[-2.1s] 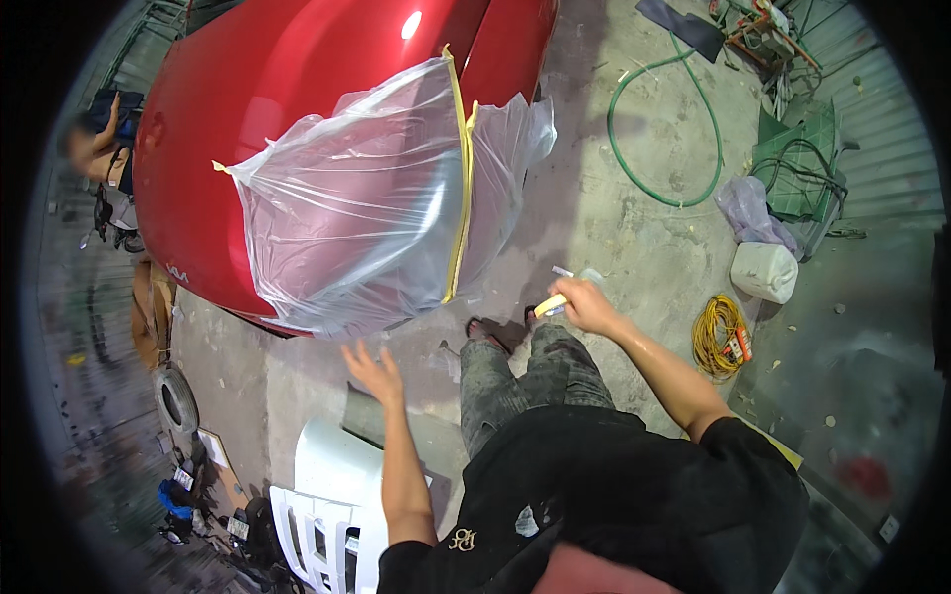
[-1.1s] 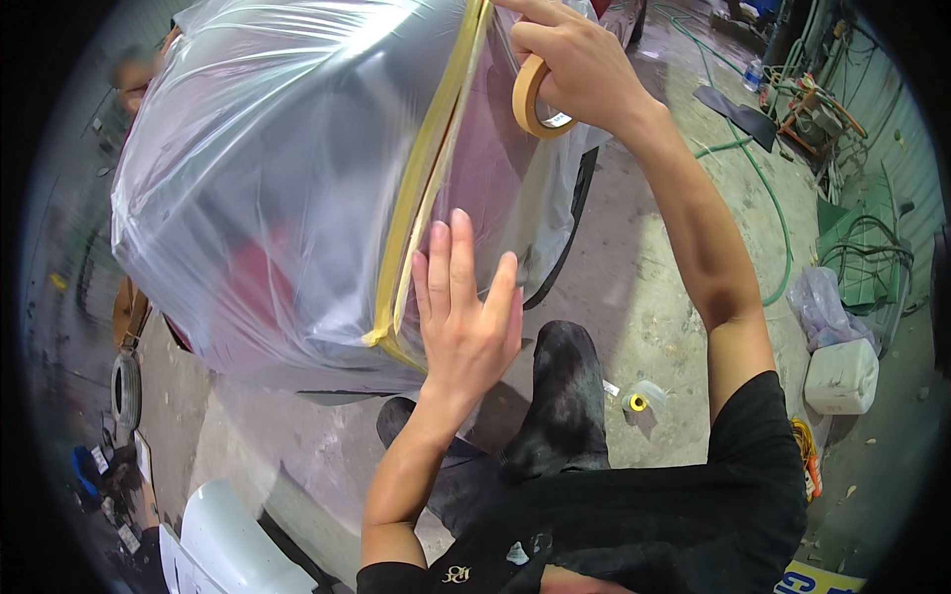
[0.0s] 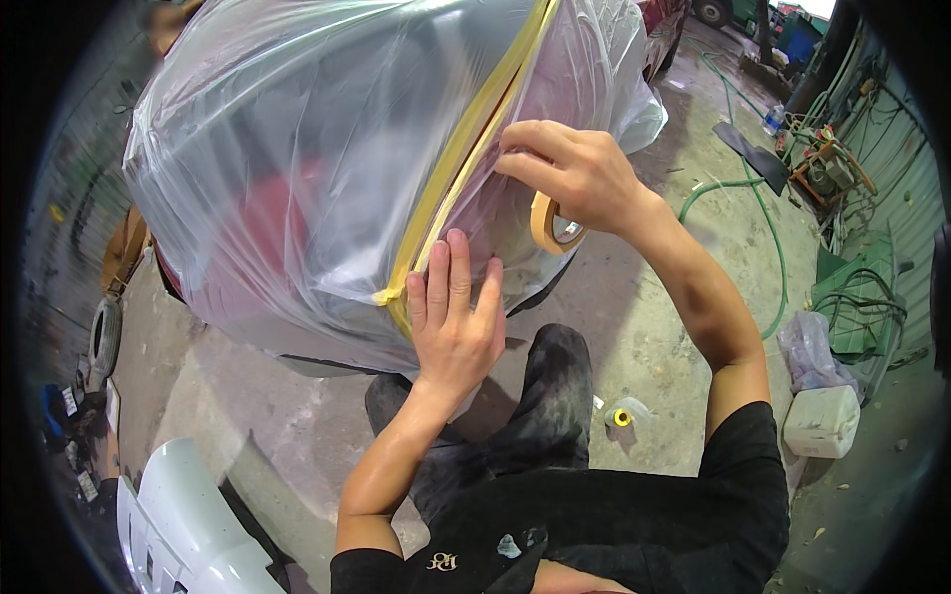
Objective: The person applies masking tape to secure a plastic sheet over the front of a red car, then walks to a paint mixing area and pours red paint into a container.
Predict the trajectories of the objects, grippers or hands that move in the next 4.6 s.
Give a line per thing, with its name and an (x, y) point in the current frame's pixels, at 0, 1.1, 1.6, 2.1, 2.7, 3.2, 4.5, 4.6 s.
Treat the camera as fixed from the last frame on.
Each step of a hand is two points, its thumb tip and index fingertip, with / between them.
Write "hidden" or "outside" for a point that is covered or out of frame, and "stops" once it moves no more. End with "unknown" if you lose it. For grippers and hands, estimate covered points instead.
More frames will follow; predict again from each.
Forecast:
yellow masking tape roll: (556, 223) (538, 277) (538, 281) (529, 286) (526, 301) (566, 357) outside outside
left hand: (490, 300)/(494, 264) (431, 172)/(421, 76) (386, 309)/(366, 304) (429, 309)/(418, 275) (393, 298)/(380, 287) (318, 371)/(280, 357) (406, 558)/(405, 552) (404, 563)/(405, 557)
right hand: (527, 172)/(505, 160) (504, 236)/(468, 221) (497, 247)/(481, 223) (502, 245)/(491, 221) (512, 254)/(492, 222) (561, 325)/(562, 306) outside outside

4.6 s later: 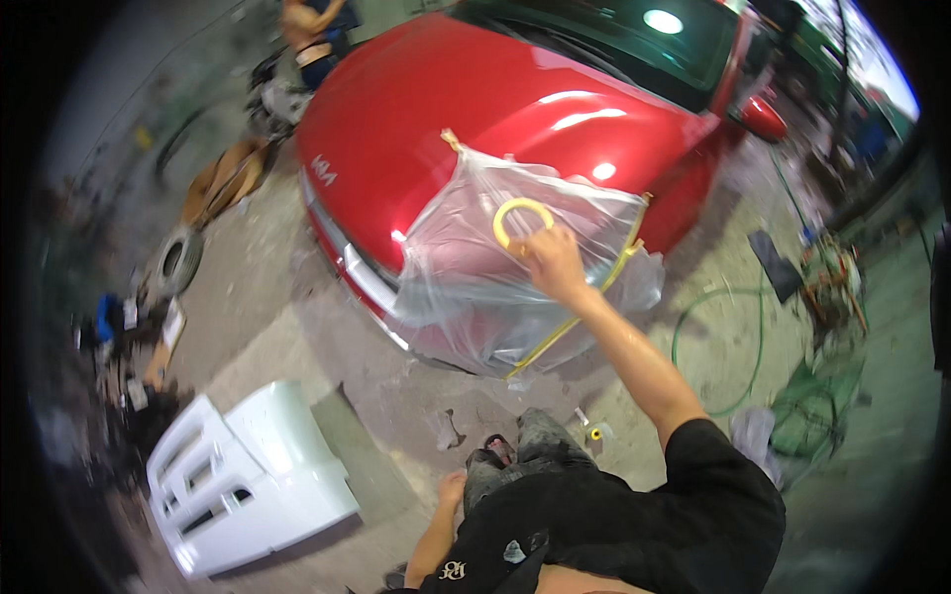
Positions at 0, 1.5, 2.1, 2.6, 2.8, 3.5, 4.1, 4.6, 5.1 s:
yellow masking tape roll: (523, 224) (521, 173) (521, 173) (521, 173) (521, 173) hidden hidden hidden hidden
left hand: (465, 476)/(463, 475) (568, 487)/(847, 399) (694, 479)/(754, 390) (510, 523)/(504, 513) (494, 522)/(491, 516) (333, 592)/(330, 587) outside outside outside
right hand: (534, 257)/(522, 246) (585, 438)/(586, 435) (593, 429)/(594, 426) (580, 395)/(581, 391) (512, 394)/(513, 389) (360, 480)/(365, 476) (286, 536)/(290, 534) (269, 562)/(276, 561) (236, 547)/(238, 549)

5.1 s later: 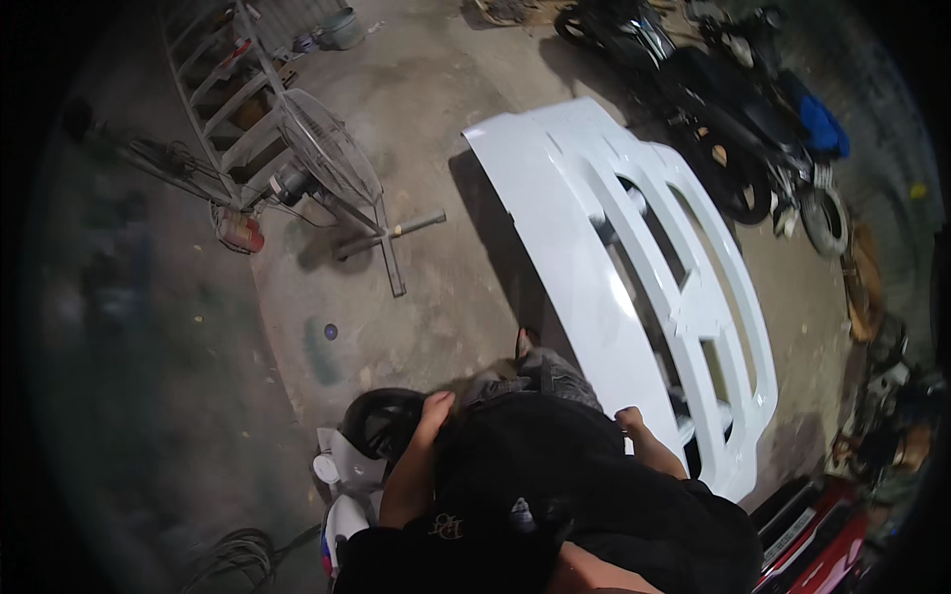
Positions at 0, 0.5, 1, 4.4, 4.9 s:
left hand: (454, 397)/(456, 401) (433, 338)/(437, 345) (372, 151)/(376, 158) outside outside
right hand: (614, 414)/(612, 418) (541, 204)/(543, 208) (514, 145)/(517, 152) outside outside

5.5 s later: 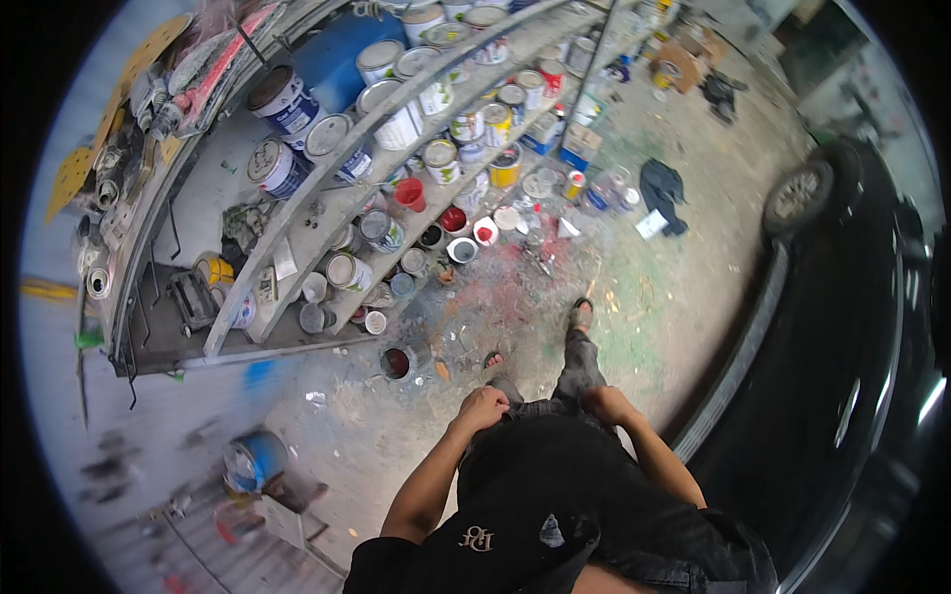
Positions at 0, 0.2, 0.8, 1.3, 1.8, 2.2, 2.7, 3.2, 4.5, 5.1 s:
plastic cup of red paint: (453, 220) (453, 220) (453, 220) (453, 220) (453, 220) (453, 220) (453, 220) (453, 220) (452, 228) (472, 259)
left hand: (505, 407)/(503, 405) (524, 371)/(522, 371) (564, 359)/(557, 346) (564, 364)/(558, 335) (531, 366)/(529, 340) (519, 336)/(518, 326) (560, 356)/(560, 365) (585, 338)/(583, 339) (444, 238)/(443, 241) (455, 289)/(456, 289)
right hand: (589, 408)/(587, 403) (614, 356)/(609, 351) (650, 282)/(640, 279) (698, 320)/(662, 270) (685, 335)/(648, 277) (637, 296)/(618, 284) (653, 301)/(641, 302) (586, 280)/(575, 276) (519, 245)/(517, 240) (479, 218)/(475, 217)

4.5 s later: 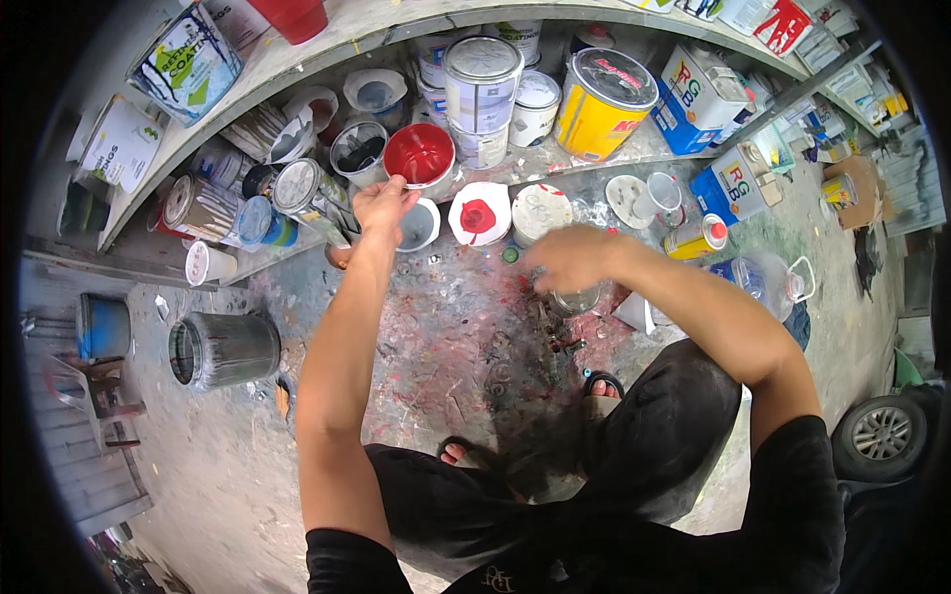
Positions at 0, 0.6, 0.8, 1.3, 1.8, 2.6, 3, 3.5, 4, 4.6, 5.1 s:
plastic cup of red paint: (419, 157) (332, 247) (332, 273) (341, 279) (341, 282) (355, 290) (372, 314) (379, 296) (403, 299) (430, 297) (438, 284)
left hand: (401, 175)/(398, 181) (278, 304)/(286, 305) (278, 337)/(284, 335) (293, 340)/(297, 338) (307, 334)/(312, 333) (330, 331)/(331, 336) (364, 360)/(358, 366) (498, 485)/(460, 457) (511, 492)/(487, 463) (519, 470)/(499, 444) (507, 477)/(496, 440)
right hand: (541, 285)/(546, 270) (501, 185)/(496, 179) (499, 174)/(492, 175) (476, 189)/(479, 179) (540, 243)/(527, 190) (448, 300)/(387, 194) (438, 344)/(384, 225) (426, 317)/(379, 218) (443, 328)/(407, 249) (458, 323)/(442, 265) (501, 315)/(494, 285)

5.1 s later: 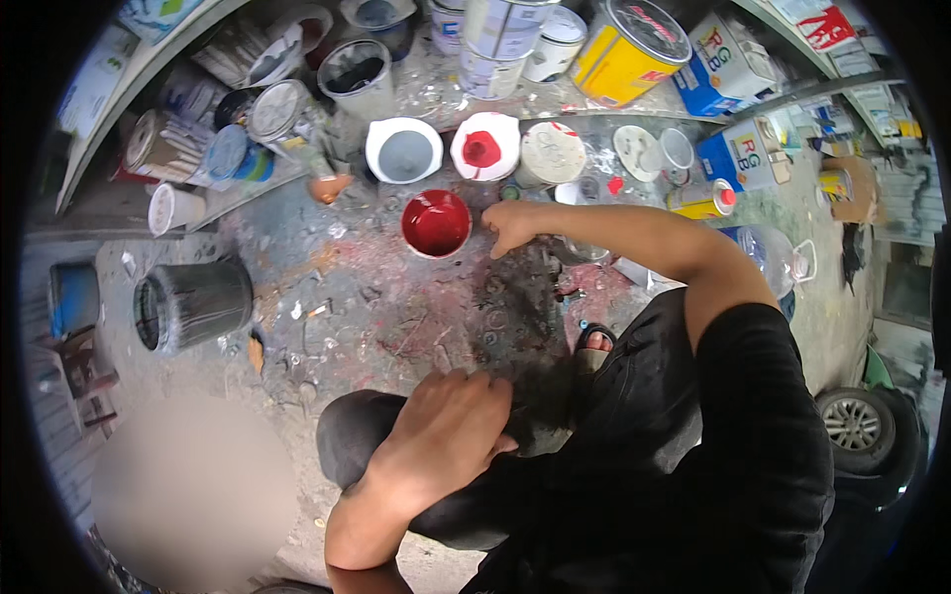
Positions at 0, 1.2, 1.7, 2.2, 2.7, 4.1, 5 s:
metal spray gun with cup: hidden (526, 293) (513, 296) (507, 308) (448, 334) (374, 311) (333, 265)
round metal spray gun lid: hidden (549, 285) (533, 297) (541, 255) (518, 287) (538, 319) (538, 319)
left hand: (520, 446)/(510, 405) (516, 311)/(495, 286) (497, 317)/(482, 278) (484, 338)/(474, 301) (444, 360)/(417, 329) (386, 347)/(355, 330) (344, 306)/(309, 283)
right hand: (501, 262)/(494, 229) (554, 309)/(556, 248) (531, 321)/(543, 266) (536, 286)/(531, 231) (541, 275)/(527, 248) (599, 198)/(603, 187) (563, 259)/(558, 246)

